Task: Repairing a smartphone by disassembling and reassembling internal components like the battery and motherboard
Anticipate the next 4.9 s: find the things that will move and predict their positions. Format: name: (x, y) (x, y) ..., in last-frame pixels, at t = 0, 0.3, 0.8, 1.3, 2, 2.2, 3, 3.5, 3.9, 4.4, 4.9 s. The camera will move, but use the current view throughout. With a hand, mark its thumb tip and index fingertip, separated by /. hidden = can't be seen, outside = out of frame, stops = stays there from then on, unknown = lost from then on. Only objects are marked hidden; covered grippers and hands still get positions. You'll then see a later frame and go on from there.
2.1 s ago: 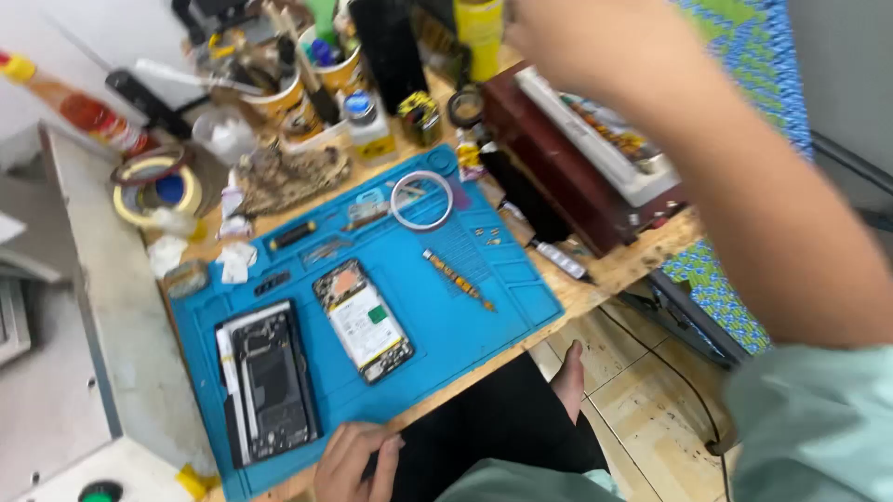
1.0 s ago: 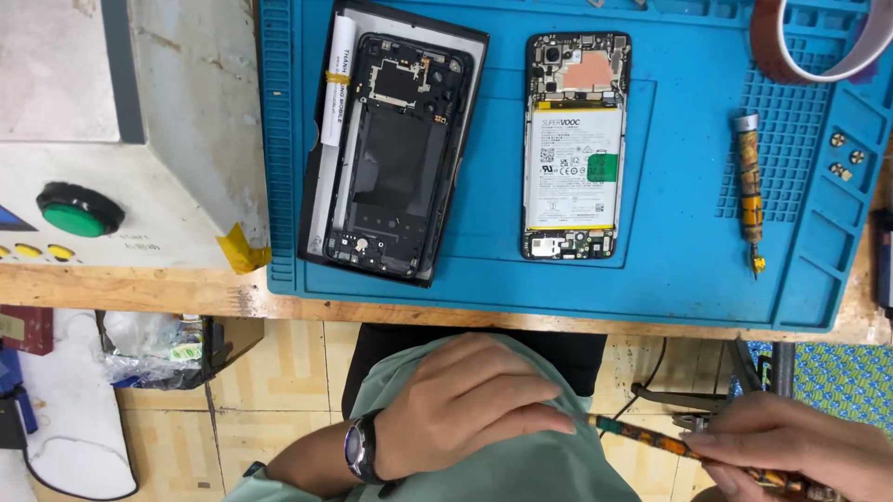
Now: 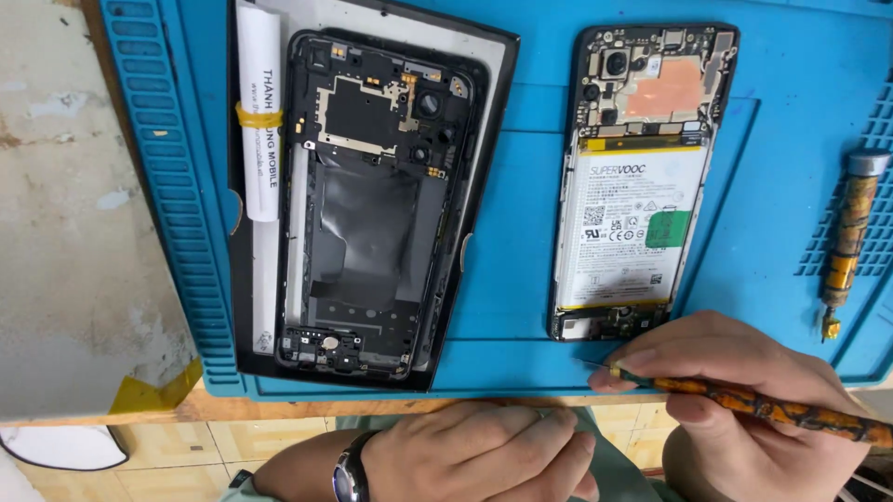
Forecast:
slim blade tool with orange patterned handle: (746, 402) (753, 399) (776, 352) (757, 354) (753, 354) (756, 355) (877, 359) (768, 402) (666, 362) (655, 337) (814, 340)
left hand: (590, 479)/(583, 442) (587, 447)/(578, 427) (572, 363)/(561, 333) (568, 351)/(568, 323) (572, 349)/(568, 322) (571, 352)/(565, 324) (598, 340)/(594, 315) (585, 343)/(580, 321) (580, 339)/(567, 315) (578, 343)/(557, 315) (584, 343)/(565, 319)
right hand: (660, 390)/(633, 352) (682, 392)/(648, 346) (692, 348)/(653, 312) (684, 354)/(627, 325) (680, 348)/(630, 317) (686, 347)/(628, 316) outside/(811, 344) (691, 344)/(682, 326) (639, 343)/(645, 320) (621, 338)/(644, 315) (764, 343)/(758, 357)

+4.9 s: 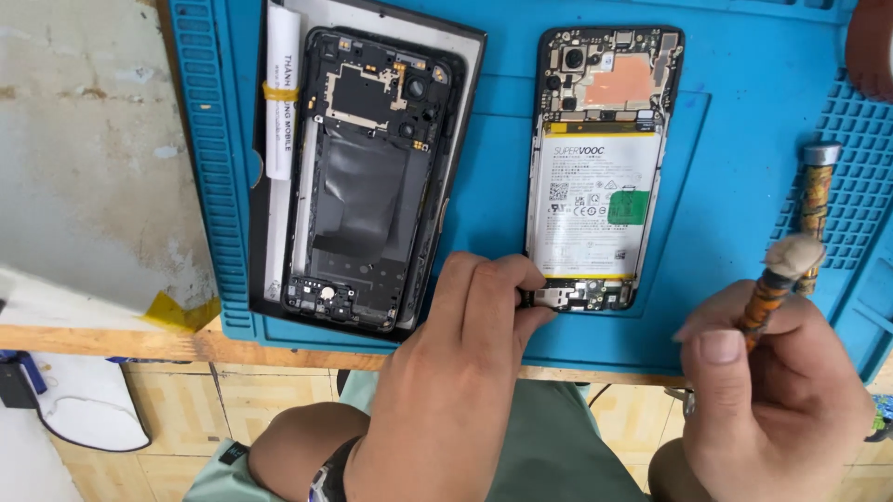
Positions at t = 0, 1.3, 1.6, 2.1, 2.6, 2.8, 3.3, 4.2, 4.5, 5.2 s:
opened smartphone with exposed white battery: (601, 170) (594, 188) (594, 169) (592, 164) (594, 167) (596, 169) (600, 169) (595, 172) (594, 168) (641, 162)
slim blade tool with orange patterned handle: (756, 314) (727, 390) (685, 373) (679, 374) (638, 403) (615, 416) (618, 415) (586, 389) (578, 426) (596, 429)
left hand: (547, 310)/(528, 285) (548, 281)/(562, 226) (540, 271)/(548, 223) (528, 272)/(541, 225) (530, 277)/(543, 230) (530, 280)/(544, 235) (531, 286)/(551, 241) (545, 277)/(563, 230) (540, 288)/(567, 235) (608, 310)/(596, 280)
right hand: (710, 315)/(710, 333) (661, 384)/(661, 351) (616, 359)/(618, 331) (606, 354)/(626, 327) (586, 393)/(598, 342) (588, 397)/(584, 337) (588, 391)/(589, 348) (584, 384)/(581, 331) (580, 384)/(584, 337) (560, 377)/(586, 371)

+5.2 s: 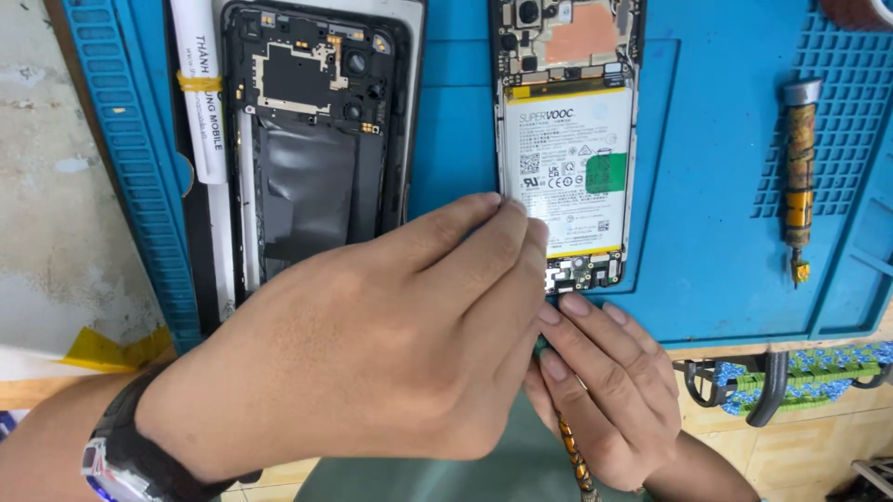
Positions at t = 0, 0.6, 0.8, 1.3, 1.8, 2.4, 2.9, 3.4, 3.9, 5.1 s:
opened smartphone with exposed white battery: (565, 132) (622, 165) (616, 192) (617, 228) (636, 225) (584, 237) (581, 238) (627, 315) (617, 283) (593, 278)
slim blade tool with orange patterned handle: (565, 425) (590, 402) (591, 405) (589, 412) (613, 469) outside (813, 493) outside (750, 462) (781, 440)
left hand: (551, 299)/(536, 268) (579, 340)/(585, 269) (565, 337)/(579, 273) (557, 324)/(576, 274) (566, 237)/(708, 234) (555, 210)/(663, 235) (537, 229)/(670, 248) (601, 362)/(691, 258) (676, 321)/(720, 265) (667, 325)/(694, 254)
right hand: (524, 374)/(549, 365) (542, 372)/(571, 367) (547, 377)/(578, 366) (554, 382)/(577, 371) (571, 424)/(566, 406) (799, 490)/(768, 455) (731, 451)/(741, 431) (792, 451)/(802, 421) (675, 389)/(680, 374) (680, 404)/(685, 356)

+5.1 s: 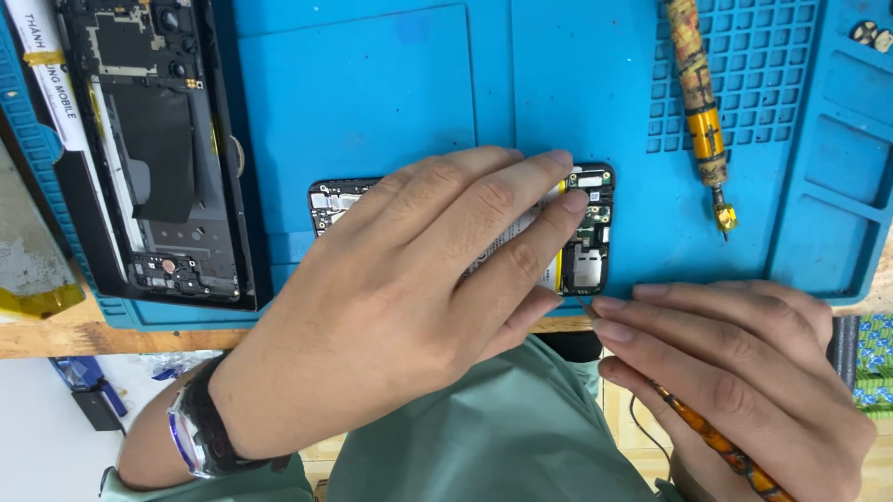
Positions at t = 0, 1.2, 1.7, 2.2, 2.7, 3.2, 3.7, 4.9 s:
opened smartphone with exposed white battery: (467, 236) (428, 235) (426, 237) (434, 238) (425, 238) (417, 230) (411, 251) (404, 244)
slim blade tool with orange patterned handle: (702, 428) (696, 409) (690, 413) (681, 405) (593, 443) (741, 430) (675, 418) (593, 406)
left hand: (563, 289)/(572, 201) (503, 268)/(525, 200) (500, 265)/(522, 202) (504, 269)/(532, 199) (505, 275)/(532, 213) (476, 218)/(498, 170) (504, 227)/(512, 194) (488, 200)/(500, 181)
right hand: (594, 382)/(597, 327) (598, 383)/(586, 318) (587, 382)/(576, 321) (574, 391)/(563, 322) (554, 357)/(563, 330) (601, 382)/(603, 328) (579, 394)/(586, 343) (559, 364)/(564, 352)

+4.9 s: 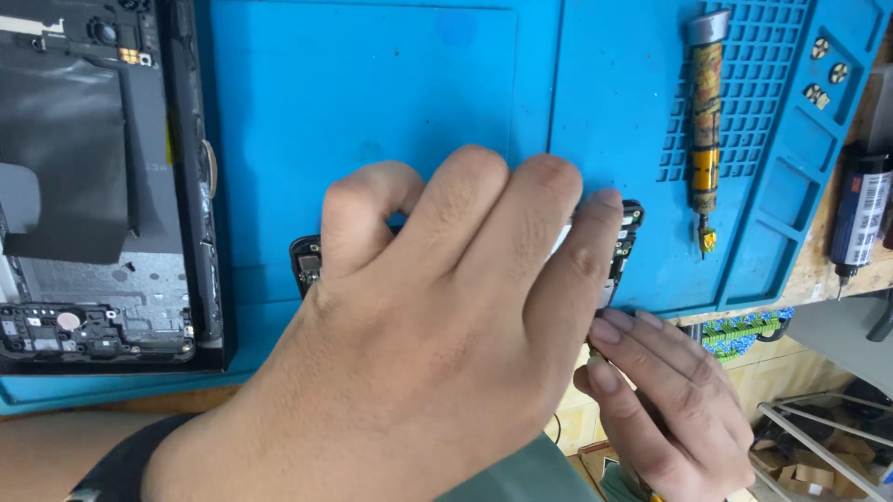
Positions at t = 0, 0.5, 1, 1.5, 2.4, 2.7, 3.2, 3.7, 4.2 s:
opened smartphone with exposed white battery: (467, 271) (461, 271) (478, 268) (566, 268) (479, 331) (484, 322) (476, 319) (489, 320) (525, 342)
slim blade tool with orange patterned handle: (632, 418) (653, 448) (704, 461) (844, 493) (695, 355) (652, 376) (602, 386) (606, 380) (631, 397)
left hand: (587, 224)/(593, 202) (557, 200)/(594, 198) (539, 291)/(607, 170) (601, 278)/(671, 90) (547, 289)/(474, 194) (544, 282)/(473, 190) (527, 269)/(468, 186) (537, 273)/(472, 190) (595, 299)/(481, 201)
right hand: (583, 377)/(597, 368) (586, 387)/(615, 369) (648, 413)/(657, 358) (694, 405)/(697, 364) (601, 349)/(576, 290) (612, 391)/(568, 310) (546, 393)/(544, 330) (547, 421)/(544, 335) (582, 368)/(584, 337)

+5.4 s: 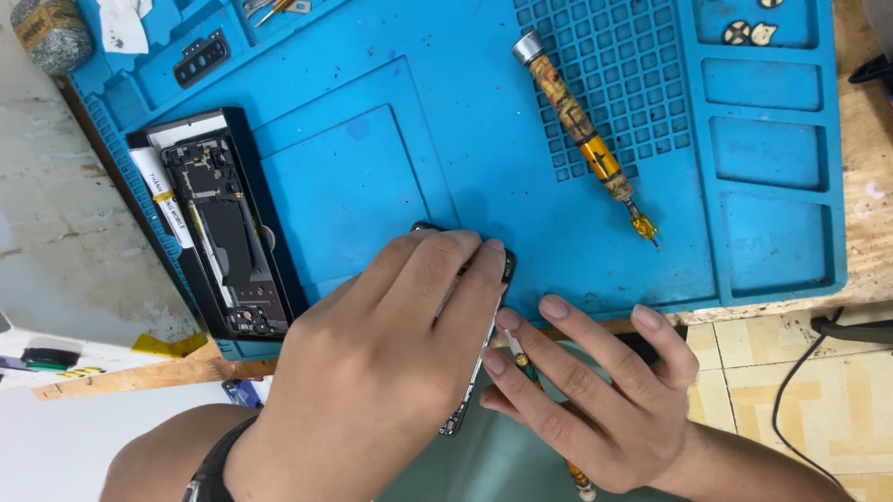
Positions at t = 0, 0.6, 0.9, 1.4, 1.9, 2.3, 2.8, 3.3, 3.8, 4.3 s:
opened smartphone with exposed white battery: (435, 328) (448, 330) (449, 328) (455, 327) (463, 324) (461, 323) (463, 321) (466, 328) (457, 328) (427, 344)
slim blade tool with orange patterned handle: (548, 418) (550, 418) (547, 416) (547, 418) (548, 416) (542, 414) (540, 414) (534, 415) (525, 407) (522, 406)
left hand: (479, 281)/(496, 252) (487, 296)/(501, 252) (471, 285)/(497, 249) (515, 289)/(509, 258) (529, 307)/(519, 252) (518, 308)/(518, 255) (512, 303)/(514, 257) (515, 308)/(500, 255) (485, 299)/(475, 271) (427, 309)/(472, 279)
right hand: (482, 401)/(491, 360) (485, 397)/(492, 360) (484, 391)/(490, 356) (509, 399)/(495, 366) (487, 396)/(495, 360) (476, 395)/(490, 357) (468, 412)/(487, 353) (447, 445)/(485, 345) (440, 438)/(486, 341) (436, 442)/(486, 340)

